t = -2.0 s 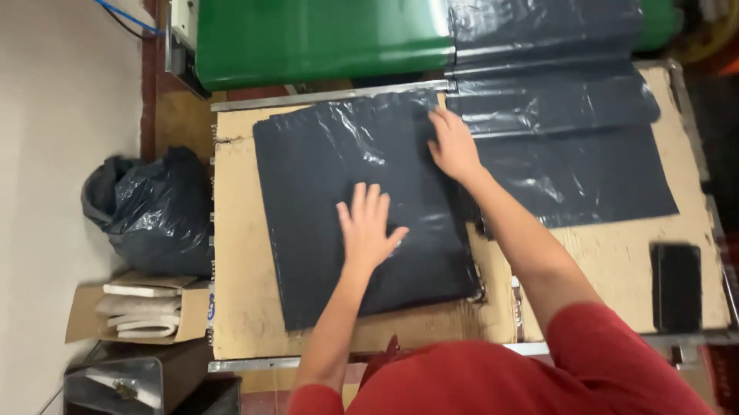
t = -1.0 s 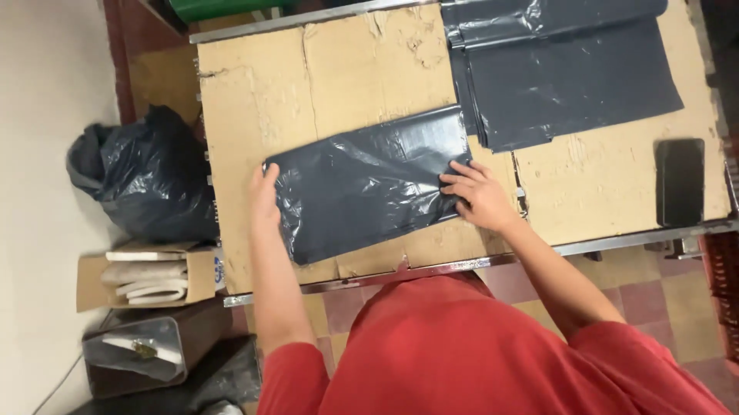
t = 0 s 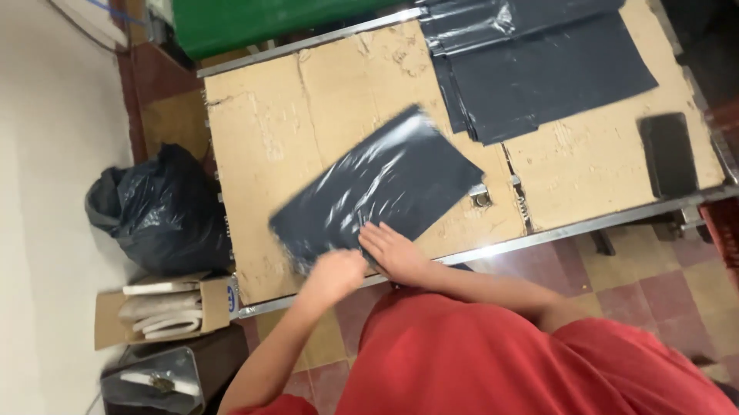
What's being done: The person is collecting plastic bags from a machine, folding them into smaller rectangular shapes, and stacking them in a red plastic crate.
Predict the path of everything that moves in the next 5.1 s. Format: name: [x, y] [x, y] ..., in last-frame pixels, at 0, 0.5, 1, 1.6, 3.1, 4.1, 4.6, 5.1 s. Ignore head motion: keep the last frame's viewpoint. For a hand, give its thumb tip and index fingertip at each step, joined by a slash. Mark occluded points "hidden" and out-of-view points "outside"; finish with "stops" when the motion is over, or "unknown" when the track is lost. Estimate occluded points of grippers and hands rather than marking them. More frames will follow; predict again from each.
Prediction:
black plastic bag: [375, 190] [391, 186] [347, 206] [337, 202] stops
black plastic bag: [533, 58] [533, 58] [516, 55] [497, 66] [497, 59] [477, 130] [460, 153] [463, 150]
left hand: [363, 267]/[355, 271] [339, 197]/[335, 194] [388, 156]/[378, 149] [463, 118]/[462, 116] [539, 119]/[567, 114] [465, 5]/[449, 9] [446, 31]/[432, 41] [515, 50]/[517, 56]
right hand: [376, 267]/[358, 238] [428, 201]/[423, 208] [473, 138]/[493, 109] [501, 97]/[504, 94] [490, 157]/[499, 156] [615, 20]/[627, 8] [581, 19]/[612, 8] outside

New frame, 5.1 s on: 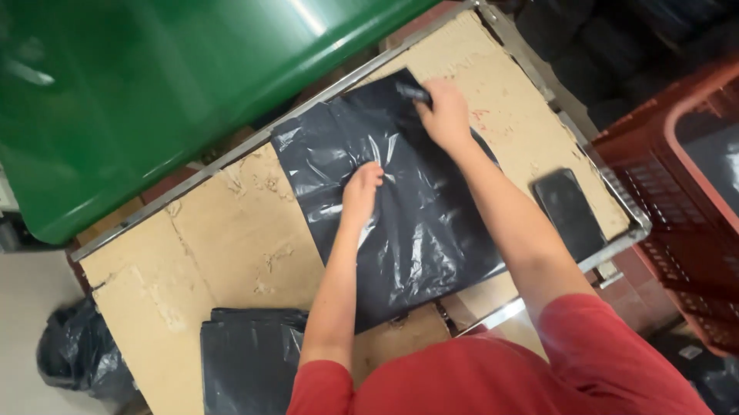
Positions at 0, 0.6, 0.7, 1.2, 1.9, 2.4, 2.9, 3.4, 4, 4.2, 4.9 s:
black plastic bag: [251, 362] [251, 362] [251, 362] [251, 362] [251, 362] [251, 362] [251, 362] [251, 362] [266, 361] [270, 356] [401, 363]
black plastic bag: [393, 202] [414, 243] [412, 244] [427, 248] [417, 248] [465, 259] [481, 247] [408, 342] [263, 358] [268, 355] [403, 374]
left hand: [369, 170]/[378, 165] [330, 232]/[316, 224] [333, 239]/[318, 229] [413, 279]/[404, 245] [398, 336]/[374, 298] [417, 235]/[420, 267] [433, 231]/[415, 221] outside [204, 387]/[192, 391] [219, 364]/[197, 360] outside/[290, 384]
right hand: [419, 102]/[421, 96] [501, 253]/[497, 249] [505, 252]/[499, 248] [400, 282]/[402, 244] [435, 228]/[445, 194] [485, 317]/[480, 326] [507, 284]/[504, 279] [387, 307]/[391, 284] [286, 386]/[289, 373] [287, 388]/[296, 361] [480, 397]/[485, 384]

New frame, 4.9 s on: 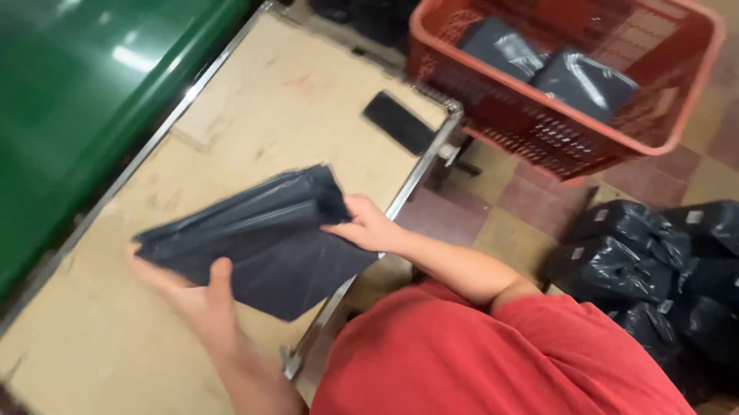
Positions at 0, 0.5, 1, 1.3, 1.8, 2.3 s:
black plastic bag: [266, 244] outside [491, 62] [497, 67] [487, 28] hidden
left hand: [217, 258]/[133, 251] [423, 146]/[430, 152] [398, 176]/[402, 175] [401, 171]/[404, 172] [342, 219]/[351, 217] [212, 311]/[218, 306]
right hand: [322, 226]/[327, 219] [602, 11]/[607, 5] [519, 77]/[518, 81] [522, 84]/[519, 84] [510, 9]/outside [276, 189]/[274, 166]

